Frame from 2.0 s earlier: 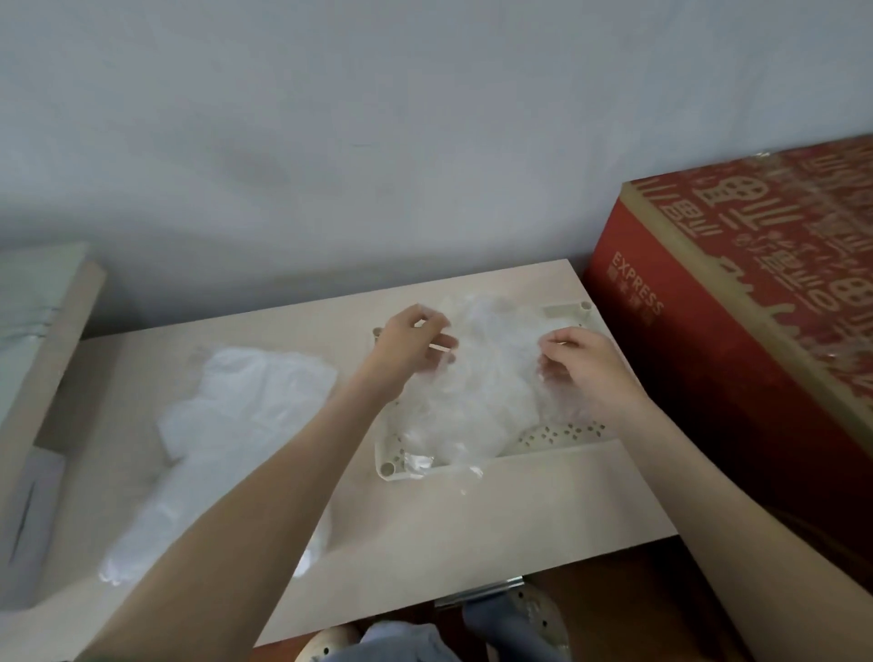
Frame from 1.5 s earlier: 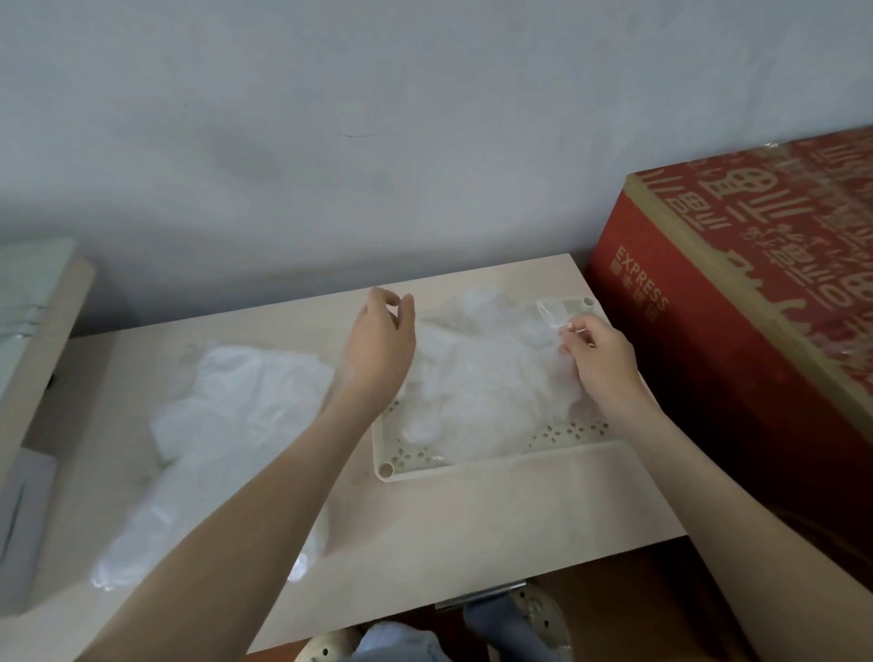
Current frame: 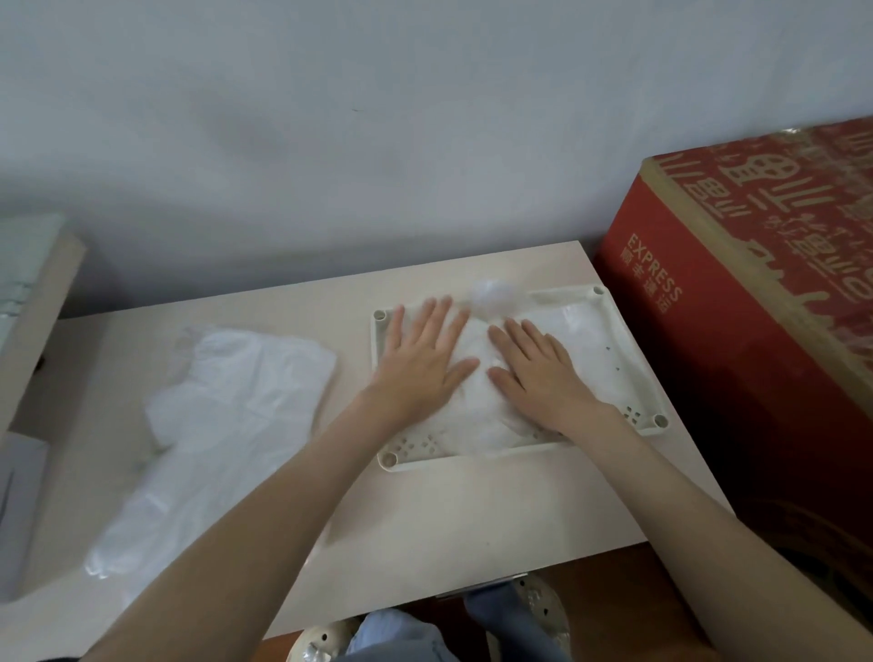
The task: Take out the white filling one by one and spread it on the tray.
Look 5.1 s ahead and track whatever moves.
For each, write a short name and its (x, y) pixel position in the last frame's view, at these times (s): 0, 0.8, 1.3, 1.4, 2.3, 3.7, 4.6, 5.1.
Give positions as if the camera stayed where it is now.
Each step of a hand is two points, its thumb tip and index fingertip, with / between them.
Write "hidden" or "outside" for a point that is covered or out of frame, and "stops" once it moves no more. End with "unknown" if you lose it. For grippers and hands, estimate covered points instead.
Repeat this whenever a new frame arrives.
translucent plastic glove: (488, 369) (476, 373) (492, 373) (491, 373) (488, 360) (505, 362) stops
translucent plastic glove: hidden hidden hidden hidden hidden hidden (243, 445) (225, 459)
left hand: (481, 356)/(461, 303) (403, 380)/(434, 373) (502, 427)/(487, 337) (491, 428)/(484, 334) (443, 362)/(425, 370) (488, 421)/(486, 358) (238, 439)/(234, 432) (267, 419)/(270, 420)
right hand: (494, 364)/(493, 322) (493, 359)/(498, 317) (493, 363)/(494, 317) (487, 360)/(496, 316) (472, 388)/(441, 395) (535, 364)/(556, 327) (302, 412)/(304, 390) (239, 364)/(247, 387)

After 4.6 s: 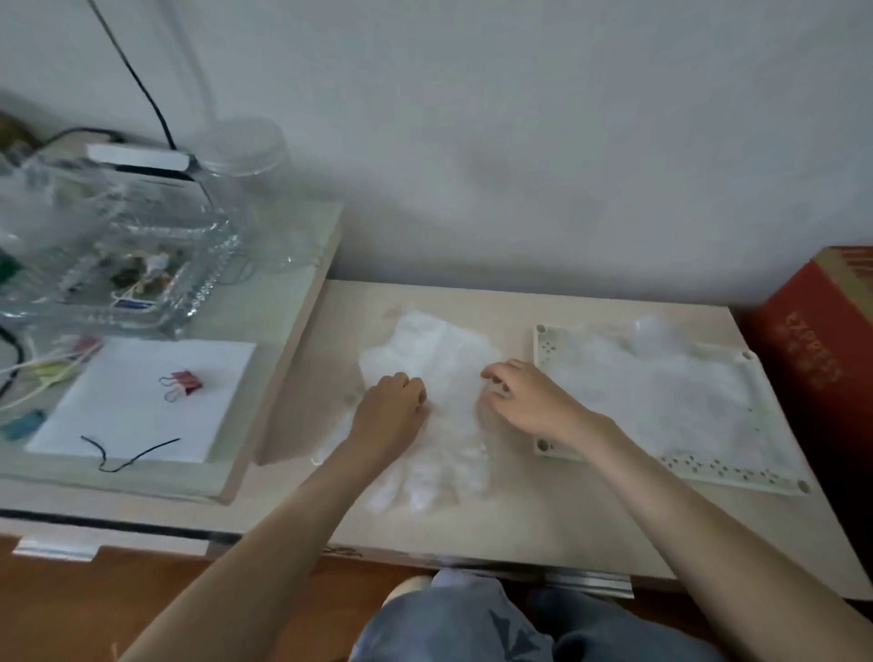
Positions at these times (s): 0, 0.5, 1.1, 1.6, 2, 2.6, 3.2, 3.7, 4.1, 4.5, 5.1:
translucent plastic glove: (430, 403) (449, 402) (559, 380) (667, 377) (677, 395) (684, 390) (686, 390) (677, 395) (659, 394) stops
left hand: (424, 397)/(418, 391) (475, 383)/(467, 386) (529, 324)/(526, 334) (622, 327)/(621, 332) (656, 319)/(648, 313) (659, 400)/(652, 365) (690, 413)/(684, 381) (645, 449)/(663, 389) (642, 400)/(646, 372) (651, 420)/(640, 379) (647, 420)/(626, 367)
right hand: (486, 388)/(481, 373) (467, 337)/(469, 355) (590, 341)/(588, 331) (700, 356)/(693, 361) (718, 373)/(714, 380) (727, 367)/(723, 375) (728, 360)/(726, 377) (737, 363)/(737, 371) (720, 366)/(748, 350) (656, 388)/(651, 354) (686, 384)/(695, 354)

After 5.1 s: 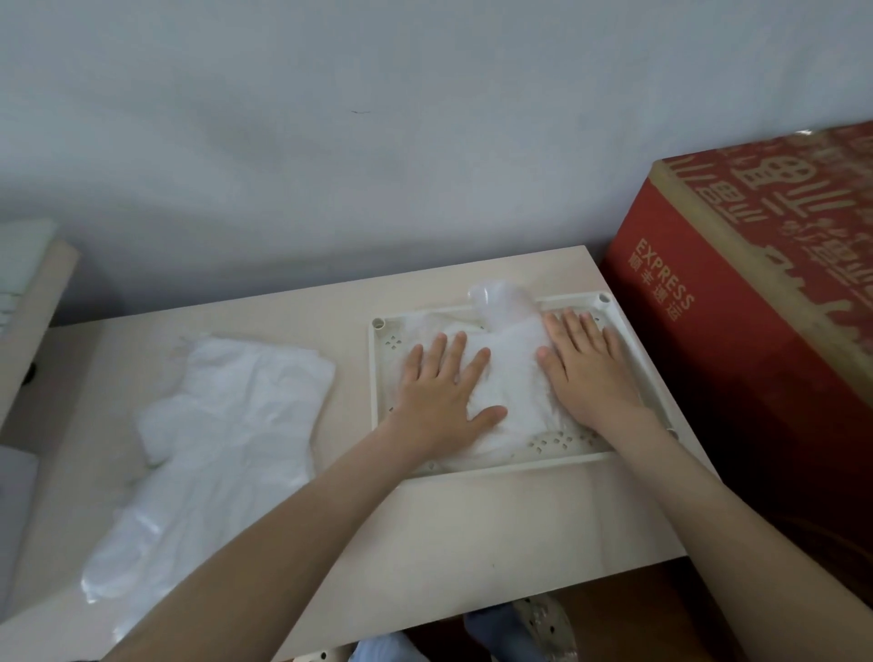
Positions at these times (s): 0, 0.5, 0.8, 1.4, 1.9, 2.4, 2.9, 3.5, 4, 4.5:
translucent plastic glove: hidden (202, 475) (202, 475) (186, 486) (375, 412) (469, 379) (505, 371) (517, 370) (522, 369) (523, 352)
left hand: (506, 403)/(482, 342) (411, 362)/(398, 323) (302, 431)/(263, 408) (244, 417)/(246, 423) (348, 343)/(313, 319) (442, 310)/(439, 315) (474, 301)/(468, 301) (484, 363)/(480, 352) (522, 409)/(496, 346) (465, 328)/(413, 293)
right hand: (547, 346)/(553, 308) (496, 341)/(486, 295) (372, 379)/(354, 352) (244, 354)/(296, 369) (419, 333)/(413, 314) (546, 332)/(540, 328) (554, 337)/(555, 339) (585, 344)/(590, 359) (591, 342)/(592, 363) (585, 332)/(583, 337)

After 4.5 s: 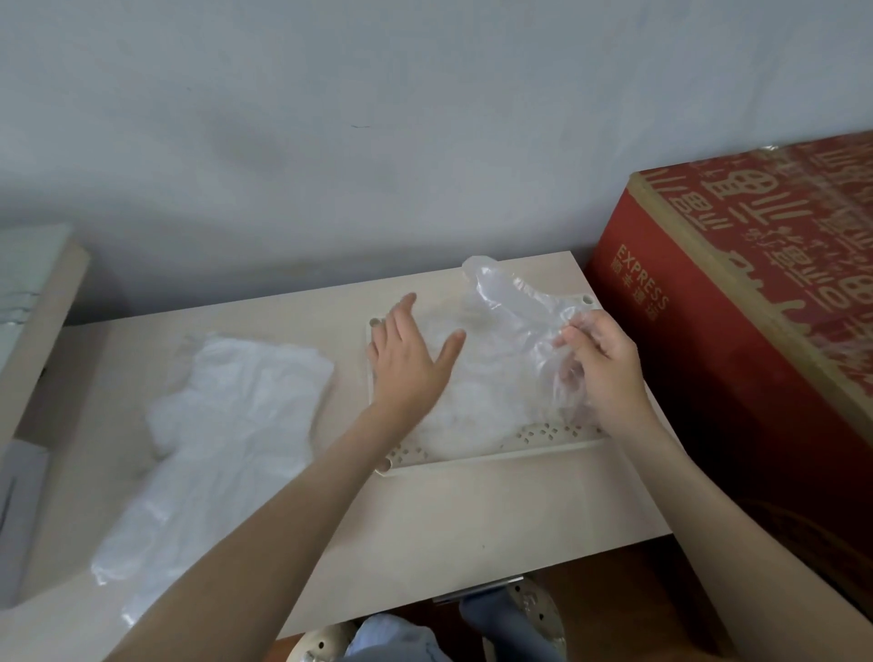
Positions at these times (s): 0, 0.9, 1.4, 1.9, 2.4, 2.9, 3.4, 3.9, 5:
translucent plastic glove: (511, 348) (495, 368) (499, 370) (495, 376) (495, 376) (495, 376) (495, 376) hidden hidden
translucent plastic glove: hidden hidden hidden hidden (231, 460) (231, 460) (225, 448) (296, 404) (514, 346)
left hand: (458, 326)/(409, 294) (384, 295)/(383, 296) (499, 408)/(489, 352) (499, 413)/(486, 350) (482, 386)/(466, 347) (272, 445)/(239, 409) (235, 420)/(234, 422) (251, 328)/(239, 306) (468, 316)/(489, 353)
right hand: (569, 331)/(566, 335) (581, 342)/(577, 349) (569, 344)/(563, 345) (510, 368)/(513, 328) (531, 355)/(545, 323) (338, 390)/(321, 361) (250, 348)/(306, 340) (346, 338)/(337, 337) (570, 318)/(560, 308)

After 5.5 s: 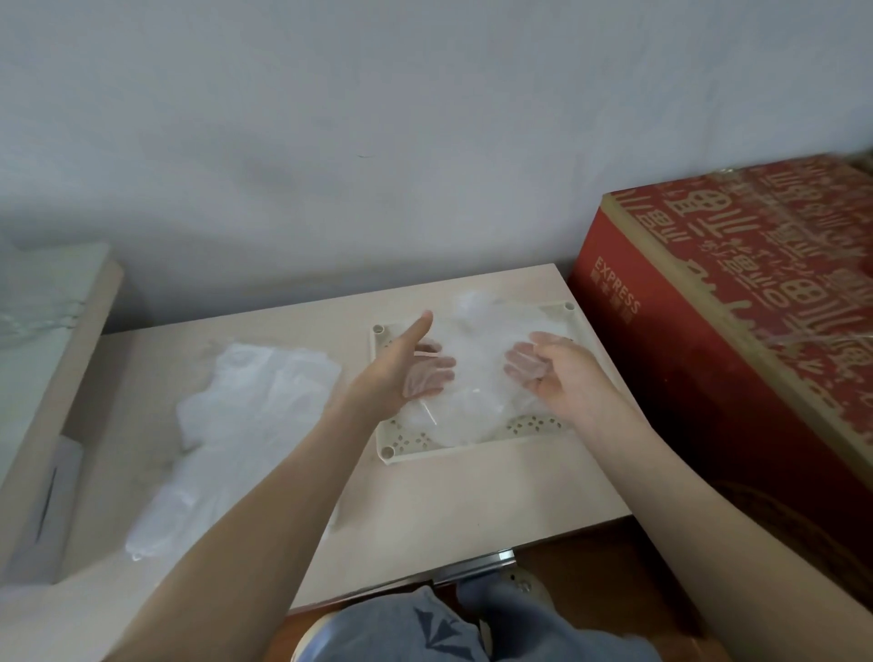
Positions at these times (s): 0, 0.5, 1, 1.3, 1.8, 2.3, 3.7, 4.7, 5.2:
translucent plastic glove: (480, 369) (488, 351) (488, 362) (493, 367) (492, 366) (496, 373) (473, 369) (469, 376) (475, 378)
left hand: (435, 317)/(442, 352) (450, 374)/(449, 381) (433, 371)/(426, 378) (437, 374)/(432, 391) (425, 344)/(411, 332) (490, 410)/(483, 353) (479, 315)/(457, 301) (453, 306)/(471, 304) (480, 374)/(476, 356)
right hand: (527, 349)/(526, 338) (549, 316)/(548, 307) (553, 353)/(552, 360) (561, 356)/(556, 365) (567, 350)/(564, 357) (543, 345)/(564, 313) (482, 309)/(485, 294) (471, 311)/(479, 320) (486, 352)/(488, 338)

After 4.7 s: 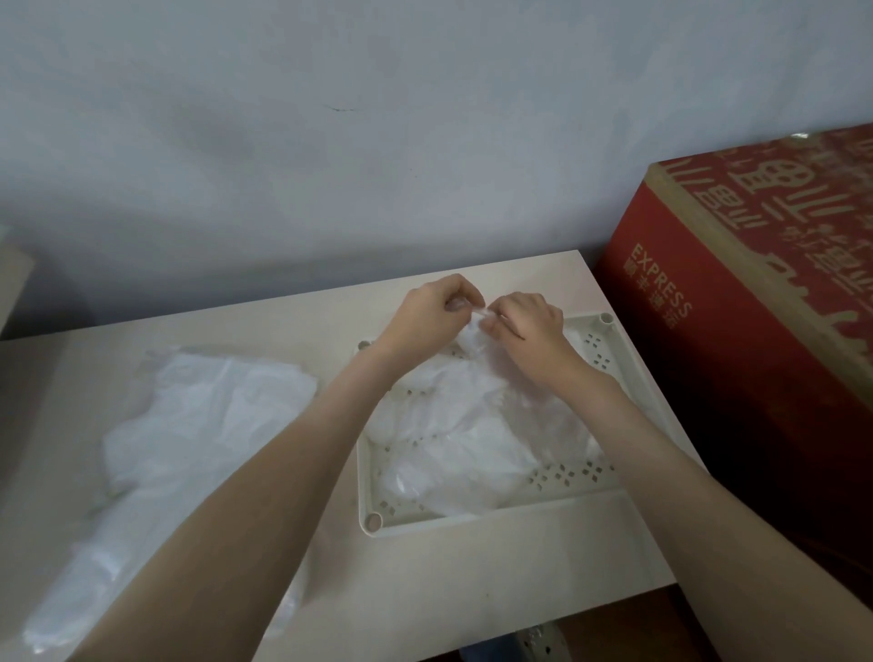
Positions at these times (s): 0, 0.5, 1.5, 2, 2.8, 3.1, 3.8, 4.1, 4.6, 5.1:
translucent plastic glove: (477, 403) (486, 408) (481, 447) (481, 447) hidden hidden hidden hidden hidden hidden
translucent plastic glove: hidden (194, 492) (194, 492) (192, 509) (413, 427) (438, 431) (492, 416) (491, 409) (476, 397) (499, 394)
left hand: (458, 307)/(480, 304) (491, 394)/(485, 369) (252, 526)/(226, 475) (208, 461)/(198, 460) (304, 343)/(340, 362) (381, 341)/(390, 357) (457, 362)/(441, 394) (439, 359)/(438, 386) (409, 343)/(402, 350) (464, 378)/(455, 351)
right hand: (480, 313)/(489, 321) (499, 367)/(500, 346) (332, 419)/(327, 387) (213, 423)/(256, 464) (434, 369)/(418, 355) (538, 300)/(479, 346) (562, 356)/(564, 363) (559, 338)/(567, 348) (561, 341)/(566, 352) (574, 350)/(563, 355)

